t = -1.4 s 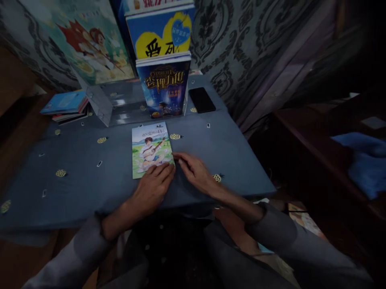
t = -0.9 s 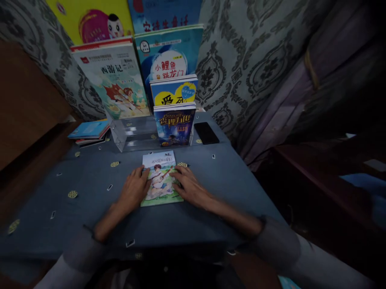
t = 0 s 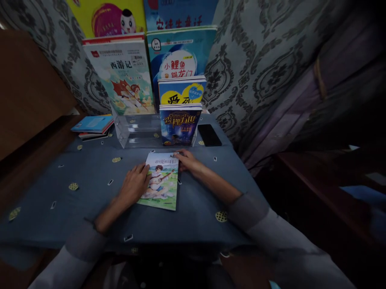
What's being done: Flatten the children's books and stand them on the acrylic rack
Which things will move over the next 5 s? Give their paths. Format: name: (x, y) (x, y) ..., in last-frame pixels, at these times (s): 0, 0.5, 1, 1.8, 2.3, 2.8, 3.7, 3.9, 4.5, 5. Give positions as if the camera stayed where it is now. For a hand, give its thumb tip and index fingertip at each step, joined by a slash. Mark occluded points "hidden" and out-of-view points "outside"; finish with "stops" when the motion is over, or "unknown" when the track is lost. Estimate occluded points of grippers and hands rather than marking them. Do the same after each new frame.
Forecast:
children's book with a boy playing guitar on the cover: (160, 181) (158, 184) (157, 183) (151, 172) (146, 174) (120, 124) (115, 96) (120, 100) (126, 106) (127, 108)
left hand: (149, 174)/(150, 167) (167, 183)/(165, 174) (163, 177)/(161, 183) (125, 153)/(133, 151) (124, 160)/(141, 158) (103, 112)/(121, 118) (101, 86)/(110, 98) (104, 89)/(110, 101) (111, 101)/(110, 103) (110, 102)/(113, 106)
right hand: (173, 153)/(171, 157) (173, 166)/(161, 163) (170, 177)/(161, 168) (169, 167)/(157, 162) (164, 172)/(159, 156) (139, 124)/(135, 117) (131, 96)/(133, 101) (136, 99)/(136, 101) (141, 118)/(141, 108) (141, 118)/(142, 108)

